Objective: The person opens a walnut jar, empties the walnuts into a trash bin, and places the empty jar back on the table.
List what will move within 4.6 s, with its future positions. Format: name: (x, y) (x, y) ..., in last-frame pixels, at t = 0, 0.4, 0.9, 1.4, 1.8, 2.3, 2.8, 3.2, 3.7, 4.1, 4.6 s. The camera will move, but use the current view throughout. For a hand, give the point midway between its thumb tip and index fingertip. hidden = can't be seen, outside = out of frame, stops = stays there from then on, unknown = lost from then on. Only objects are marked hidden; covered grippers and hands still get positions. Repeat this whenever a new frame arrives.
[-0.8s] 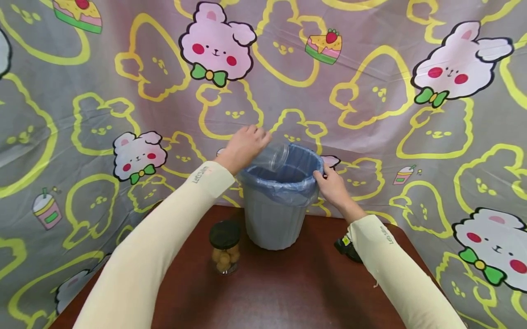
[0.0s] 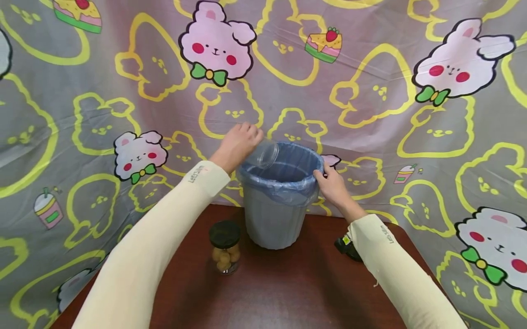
empty clear plastic jar: (262, 152) (263, 146) (253, 145) (243, 144) (239, 149) (230, 159) (234, 186) (243, 207) (261, 226) (272, 238) (289, 255)
left hand: (253, 134) (252, 134) (239, 138) (233, 147) (229, 152) (226, 168) (230, 194) (240, 215) (257, 234) (268, 244) (286, 261)
right hand: (318, 165) (319, 165) (319, 165) (319, 164) (322, 163) (331, 170) (343, 193) (350, 210) (356, 223) (355, 227) (346, 226)

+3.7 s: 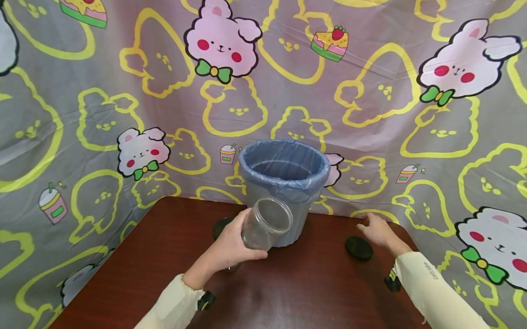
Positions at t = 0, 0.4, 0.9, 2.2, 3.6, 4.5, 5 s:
empty clear plastic jar: (266, 224) (277, 236) (294, 253) stops
left hand: (262, 231) (273, 242) (290, 259) (293, 263) (220, 224) (216, 246) (227, 257)
right hand: (359, 222) (358, 226) (349, 225) (334, 227) (296, 229) (252, 234) (238, 236)

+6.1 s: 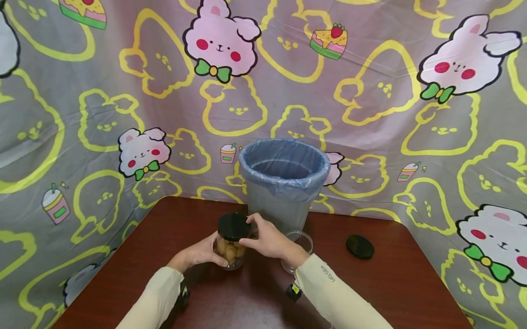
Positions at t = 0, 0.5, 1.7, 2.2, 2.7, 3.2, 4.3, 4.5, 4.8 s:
clear jar of walnuts: (232, 246) (241, 243) (280, 238) (284, 241) (284, 246) (284, 239) (284, 243) (284, 239) (285, 237)
black jar lid: (234, 226) (250, 225) (297, 220) (302, 221) (302, 226) (303, 222) (307, 228) (306, 225) (307, 222)
left hand: (231, 249) (237, 249) (274, 248) (282, 248) (282, 255) (279, 247) (279, 250) (280, 247) (279, 244)
right hand: (243, 233) (257, 233) (292, 216) (295, 217) (293, 223) (298, 220) (300, 227) (300, 223) (300, 218)

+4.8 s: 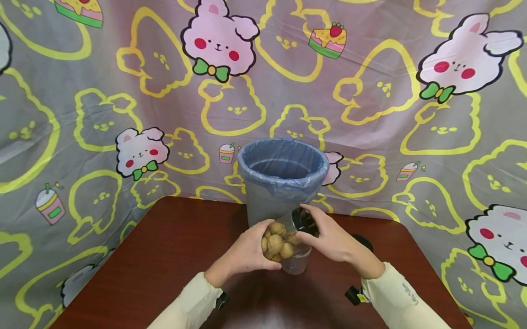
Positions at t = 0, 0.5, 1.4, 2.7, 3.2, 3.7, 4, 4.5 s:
right hand: (299, 219) (298, 224) (296, 221) (299, 220) (296, 225) (295, 231) (296, 225) (296, 227)

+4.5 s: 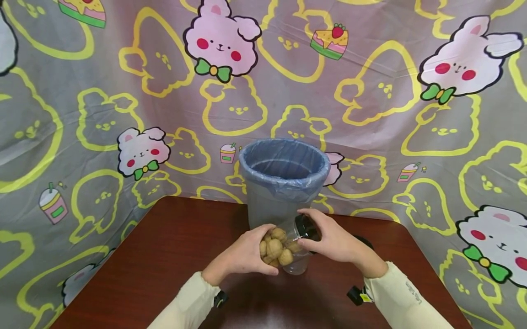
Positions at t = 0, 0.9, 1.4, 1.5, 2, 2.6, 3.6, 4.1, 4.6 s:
clear jar of walnuts: (282, 243) (282, 241) (282, 243) (281, 243) (281, 245) (281, 244) (264, 230) (257, 224) (253, 223)
black jar lid: (307, 228) (307, 227) (308, 228) (308, 228) (307, 231) (308, 231) (338, 226) (352, 230) (354, 238)
left hand: (278, 250) (277, 249) (277, 250) (277, 251) (277, 251) (277, 252) (257, 240) (251, 234) (246, 233)
right hand: (297, 227) (299, 222) (298, 225) (298, 226) (297, 230) (299, 230) (329, 223) (343, 227) (347, 235)

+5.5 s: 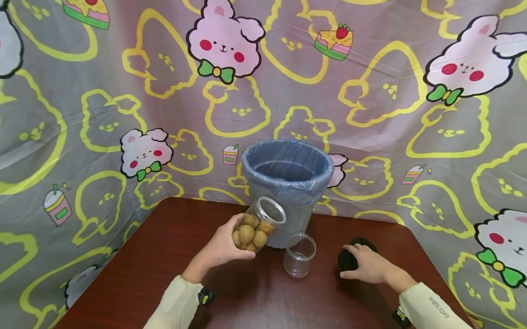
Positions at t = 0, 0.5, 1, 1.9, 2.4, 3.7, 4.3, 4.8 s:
clear jar of walnuts: (259, 226) (261, 225) (261, 225) (261, 225) (257, 221) (243, 180) (245, 171) (246, 159)
black jar lid: (348, 261) (345, 270) (345, 273) (345, 275) (350, 276) stops
left hand: (252, 236) (254, 235) (254, 235) (253, 235) (251, 230) (235, 191) (238, 180) (237, 169)
right hand: (342, 261) (340, 270) (340, 274) (340, 275) (340, 267) (343, 188) (336, 164) (328, 162)

